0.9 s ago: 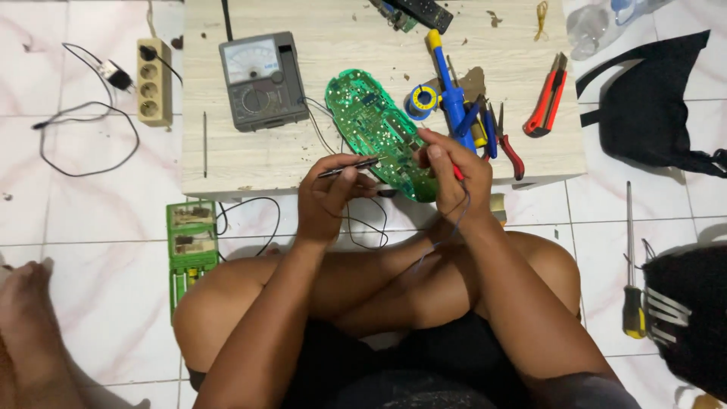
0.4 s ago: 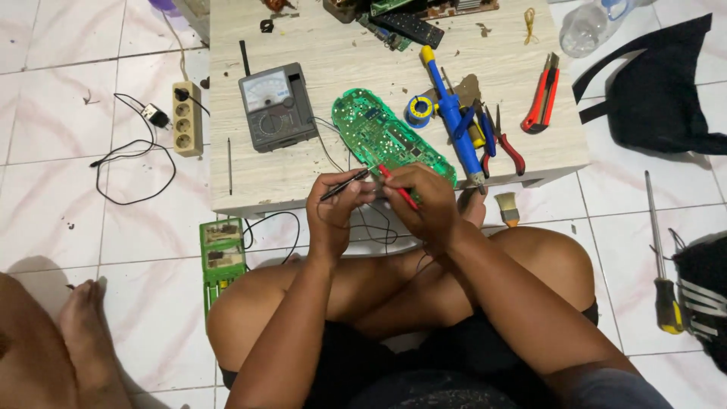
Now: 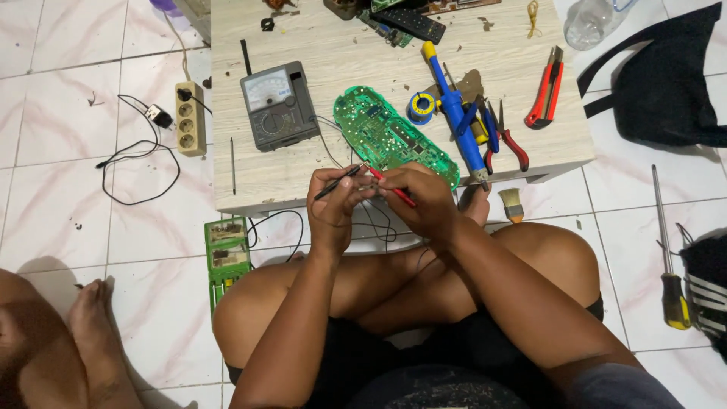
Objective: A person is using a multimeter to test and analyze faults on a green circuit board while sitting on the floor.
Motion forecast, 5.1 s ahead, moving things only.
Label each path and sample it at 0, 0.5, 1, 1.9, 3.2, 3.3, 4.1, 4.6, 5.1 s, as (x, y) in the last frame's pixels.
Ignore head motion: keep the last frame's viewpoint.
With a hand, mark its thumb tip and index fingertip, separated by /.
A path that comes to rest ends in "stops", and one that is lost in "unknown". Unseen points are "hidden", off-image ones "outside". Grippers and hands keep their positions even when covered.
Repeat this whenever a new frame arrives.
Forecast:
black multimeter probe: (337, 182) (337, 194) (332, 192) (359, 191) (349, 184) (345, 182) (339, 188) stops
red multimeter probe: (391, 186) (410, 176) (418, 176) (410, 176) (426, 158) (427, 159) (399, 180) stops
green circuit board: (394, 139) (394, 139) (379, 150) (386, 145) (374, 158) (376, 158) (364, 162) stops
left hand: (343, 177)/(341, 173) (335, 175)/(351, 175) (324, 173)/(344, 166) (378, 195)/(371, 186) (362, 183)/(362, 179) (356, 181)/(357, 177) (350, 185)/(348, 185) stops
right hand: (380, 189)/(384, 185) (410, 174)/(406, 167) (405, 172)/(398, 166) (391, 181)/(393, 181) (419, 158)/(415, 155) (420, 160)/(416, 158) (392, 184)/(389, 180) stops

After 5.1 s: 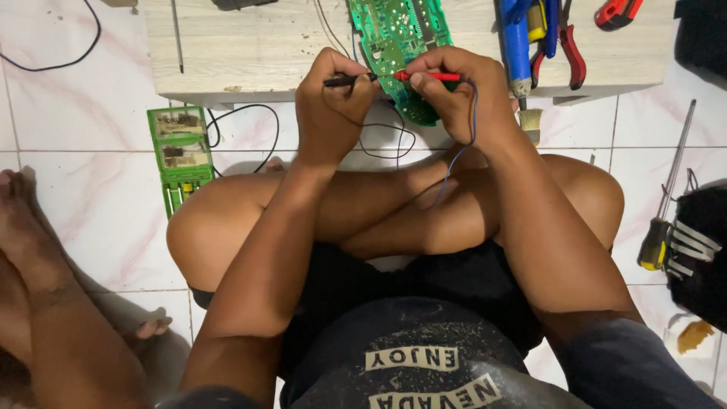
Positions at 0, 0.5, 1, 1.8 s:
black multimeter probe: (346, 81) (342, 75) (358, 82) (420, 4)
red multimeter probe: (429, 76) (447, 55) (412, 85) (461, 47)
left hand: (367, 80)/(360, 79) (355, 76)/(355, 67) (371, 104)/(357, 81) (375, 174)/(344, 154)
right hand: (418, 82)/(412, 75) (430, 59)/(421, 46) (407, 77)/(395, 63) (431, 35)/(440, 16)

